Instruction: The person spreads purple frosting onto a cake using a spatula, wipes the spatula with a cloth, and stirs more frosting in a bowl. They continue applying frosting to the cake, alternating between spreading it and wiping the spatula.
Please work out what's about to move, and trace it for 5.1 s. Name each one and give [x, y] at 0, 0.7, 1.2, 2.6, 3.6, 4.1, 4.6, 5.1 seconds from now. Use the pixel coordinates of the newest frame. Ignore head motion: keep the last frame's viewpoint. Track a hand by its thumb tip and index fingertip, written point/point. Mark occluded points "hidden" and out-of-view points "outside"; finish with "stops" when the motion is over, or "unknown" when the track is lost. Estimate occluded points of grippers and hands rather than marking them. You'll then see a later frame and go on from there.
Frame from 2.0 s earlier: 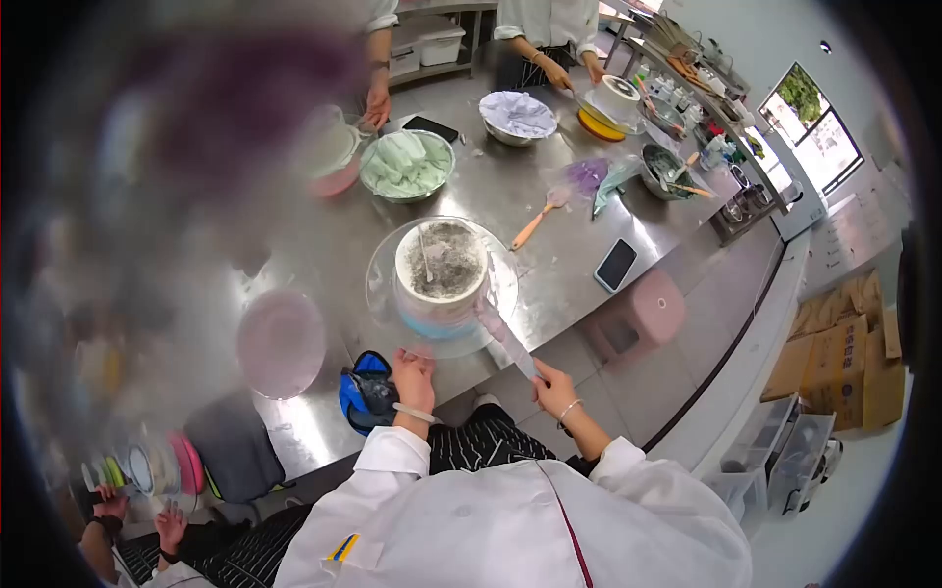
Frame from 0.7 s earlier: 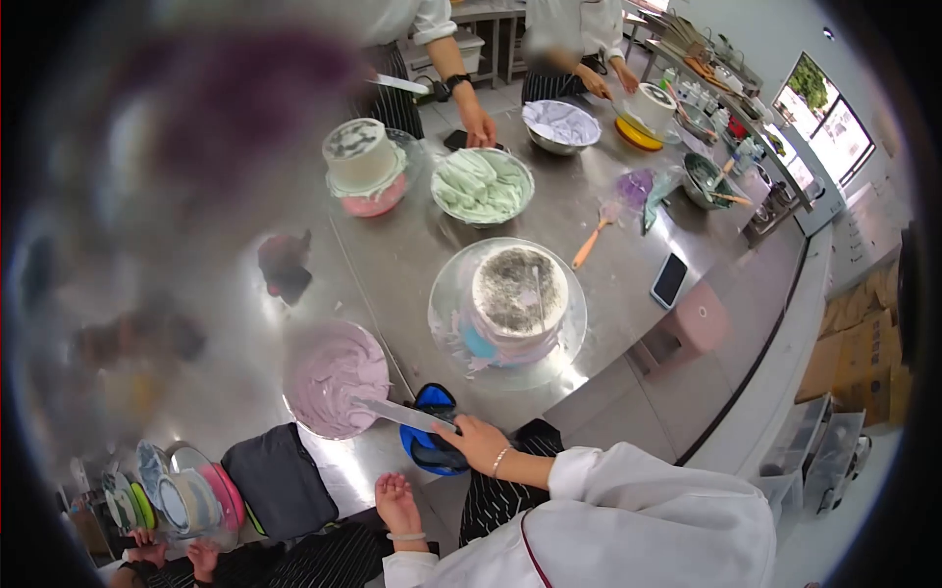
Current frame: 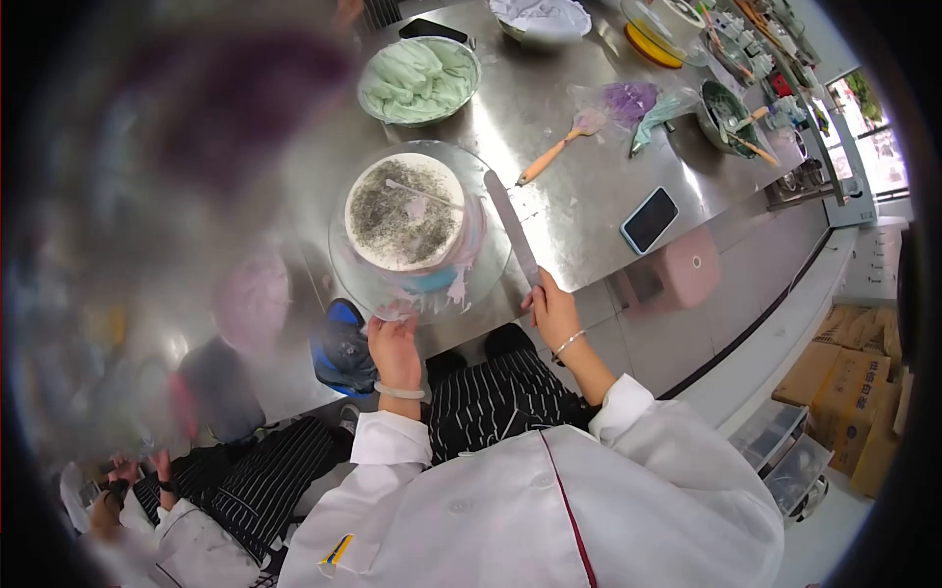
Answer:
metal icing spatula with black handle: [515, 238] [511, 239] [492, 260] [490, 278] [319, 337] [274, 319] [278, 337] [278, 337]
left hand: [393, 318]/[384, 303] [433, 330]/[421, 314] [423, 328]/[398, 313] [406, 339]/[398, 319] [267, 358]/[265, 345] [271, 361]/[270, 343] [276, 362]/[272, 347] [325, 371]/[312, 352]
right hand: [537, 291]/[532, 274] [533, 282]/[529, 298] [508, 303]/[508, 316] [491, 316]/[486, 330] [370, 383]/[341, 364] [274, 352]/[275, 335] [353, 329]/[350, 302] [337, 356]/[334, 338]

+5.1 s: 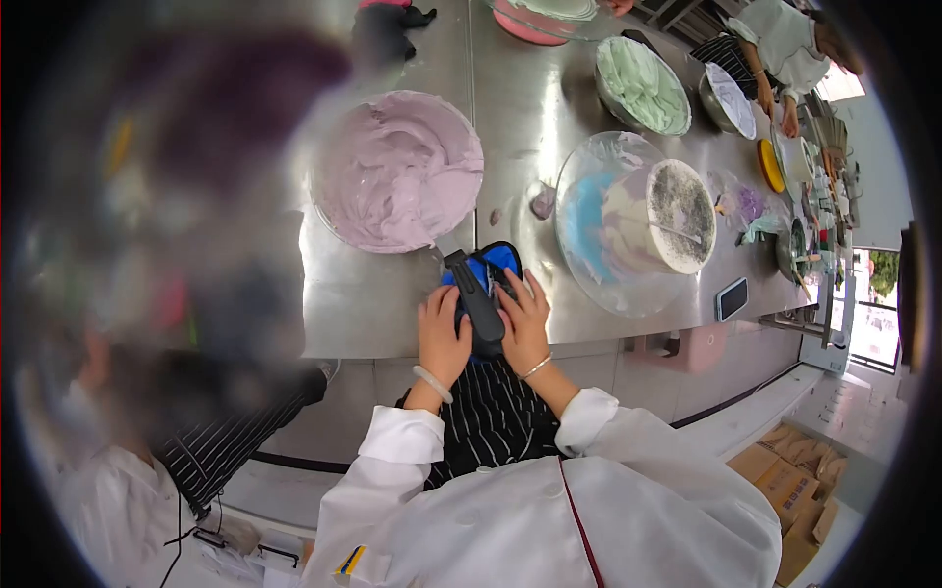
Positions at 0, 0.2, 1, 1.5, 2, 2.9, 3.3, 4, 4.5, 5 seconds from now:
metal icing spatula with black handle: [442, 254] [442, 254] [487, 244] [517, 292] [499, 291] [559, 256] [507, 260] [498, 275] [460, 258] [404, 245]
blue and grey cloth: [483, 294] [478, 302] [488, 317] [488, 317] [488, 317] [502, 300] [461, 285] [432, 312] [428, 327] [486, 362]
metal bowl of pinkish-purple frosting: [399, 172] [399, 172] [409, 174] [401, 178] [373, 171] stops
left hand: [460, 319]/[456, 290] [419, 294]/[418, 282] [398, 253]/[402, 252] [400, 252]/[404, 248] [372, 243]/[378, 243] [489, 293]/[478, 270] [437, 277]/[421, 257] [406, 313]/[390, 301] [421, 327]/[382, 308] [447, 347]/[427, 326]
right hand: [500, 310]/[502, 286] [494, 272]/[489, 258] [510, 305]/[509, 267] [587, 379]/[579, 348] [559, 356]/[543, 343] [575, 316]/[583, 295] [542, 321]/[544, 301] [557, 361]/[544, 338] [546, 335]/[523, 309] [483, 357]/[497, 303]

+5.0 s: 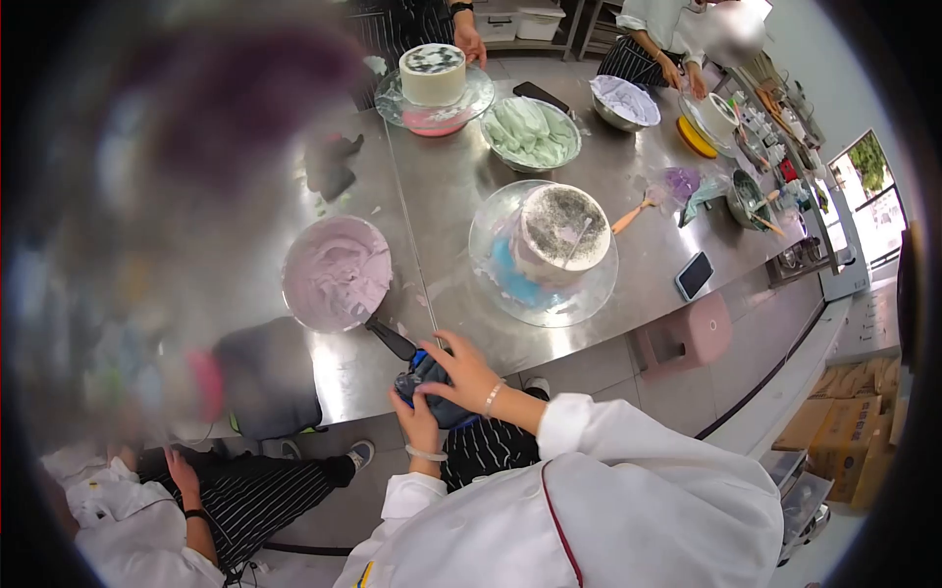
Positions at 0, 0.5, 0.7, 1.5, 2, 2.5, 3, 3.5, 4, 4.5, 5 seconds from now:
blue and grey cloth: [431, 385] [489, 263] [482, 279] [508, 295] [527, 301] [559, 309] [567, 315] [564, 311] [568, 311] [650, 296] [498, 256]
left hand: [417, 389]/[401, 378] [487, 342]/[488, 331] [466, 313]/[465, 303] [484, 268]/[492, 273] [496, 301]/[509, 302] [504, 305]/[516, 307] [482, 280]/[492, 281] [495, 295]/[503, 297] [517, 320]/[524, 322] [494, 314]/[505, 310] [528, 314]/[529, 306]
right hand: [431, 384]/[427, 341] [479, 300]/[463, 273] [465, 299]/[472, 270] [505, 321]/[506, 295] [512, 331]/[512, 302] [535, 342]/[534, 317] [557, 341]/[558, 317] [541, 343]/[541, 318] [549, 349]/[546, 323] [648, 289]/[654, 278] [473, 292]/[465, 271]

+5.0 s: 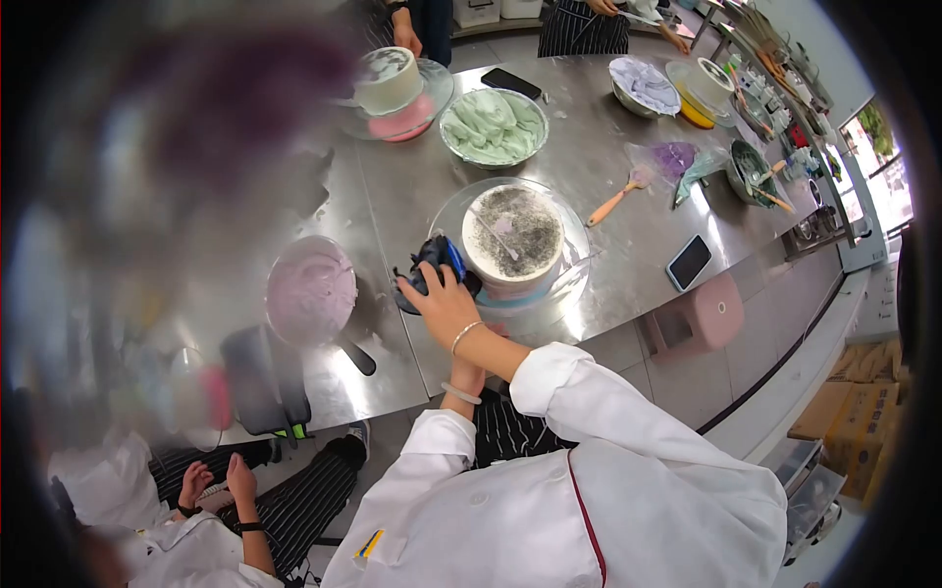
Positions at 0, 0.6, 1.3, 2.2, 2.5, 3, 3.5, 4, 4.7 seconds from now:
blue and grey cloth: [434, 273] [458, 310] [492, 312] [542, 319] [545, 314] [535, 312] [541, 314] [549, 311] [552, 307]
left hand: [486, 323]/[489, 314] [481, 336]/[480, 318] [467, 329]/[483, 318] [456, 300]/[472, 302] [473, 315]/[486, 313] [482, 317]/[495, 316] [507, 323]/[517, 316] [495, 322]/[506, 314] [518, 319]/[526, 310]
right hand: [423, 307]/[412, 287] [457, 327]/[458, 309] [473, 343]/[462, 322] [539, 329]/[534, 306] [533, 336]/[524, 303] [523, 338]/[517, 308] [526, 344]/[525, 306] [533, 340]/[534, 302] [534, 333]/[540, 297]

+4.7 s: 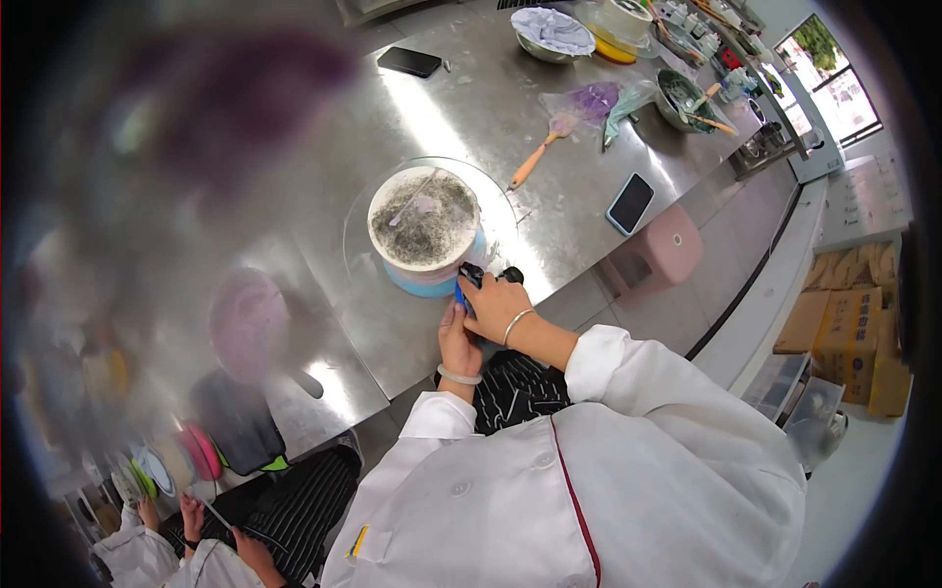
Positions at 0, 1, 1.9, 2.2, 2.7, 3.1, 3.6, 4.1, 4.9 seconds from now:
blue and grey cloth: [484, 287] [497, 274] [501, 264] [507, 252] [509, 135] [531, 121] [571, 227] [511, 201] [529, 244]
left hand: [452, 306]/[461, 293] [432, 311]/[442, 298] [419, 325]/[425, 310] [468, 301]/[475, 287] [451, 312]/[459, 303] [440, 316]/[448, 311] [434, 315]/[448, 312] [438, 317]/[449, 316] [443, 315]/[452, 314]
right hand: [470, 317]/[469, 279] [482, 306]/[488, 272] [486, 293]/[493, 262] [493, 281]/[498, 253] [501, 149]/[496, 137] [517, 144]/[510, 112] [563, 226]/[559, 204] [488, 211]/[488, 184] [518, 248]/[522, 227]

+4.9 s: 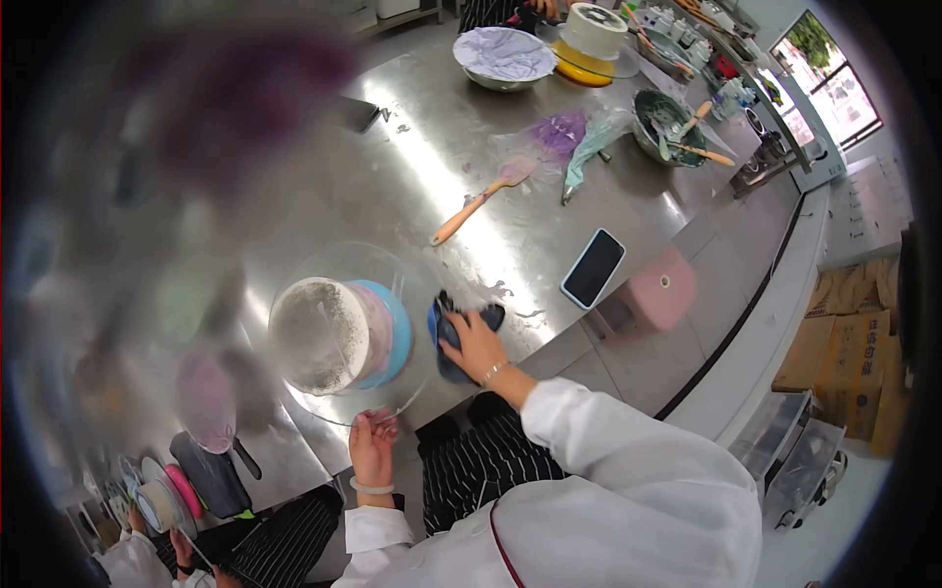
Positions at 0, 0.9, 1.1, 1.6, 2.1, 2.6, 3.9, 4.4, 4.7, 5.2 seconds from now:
metal icing spatula with black handle: [235, 442] [235, 442] [235, 442] [235, 442] [235, 442] [235, 442] [197, 464] [174, 453] [201, 450] [235, 481]
blue and grey cloth: [459, 335] [469, 328] [480, 352] [502, 347] [382, 437] [262, 413] [295, 455] stops
metal bowl of pinkish-purple frosting: [206, 401] [206, 401] [206, 401] [206, 401] [206, 401] [206, 401] [229, 440] [230, 474] [220, 465] [238, 419]
left hand: [360, 418]/[372, 414] [365, 418]/[377, 411] [364, 419]/[377, 412] [367, 421]/[379, 415] [354, 499]/[360, 494] [285, 519]/[288, 515] [228, 469]/[229, 470] [226, 499]/[225, 500] [224, 499]/[220, 496] [232, 474]/[227, 470]
right hand: [445, 342]/[451, 316] [462, 327]/[457, 304] [487, 349]/[477, 331] [515, 342]/[506, 323] [389, 433]/[376, 417] [263, 403]/[250, 387] [197, 457]/[194, 450] [166, 436]/[168, 428] [215, 447]/[219, 436] [285, 509]/[278, 497]

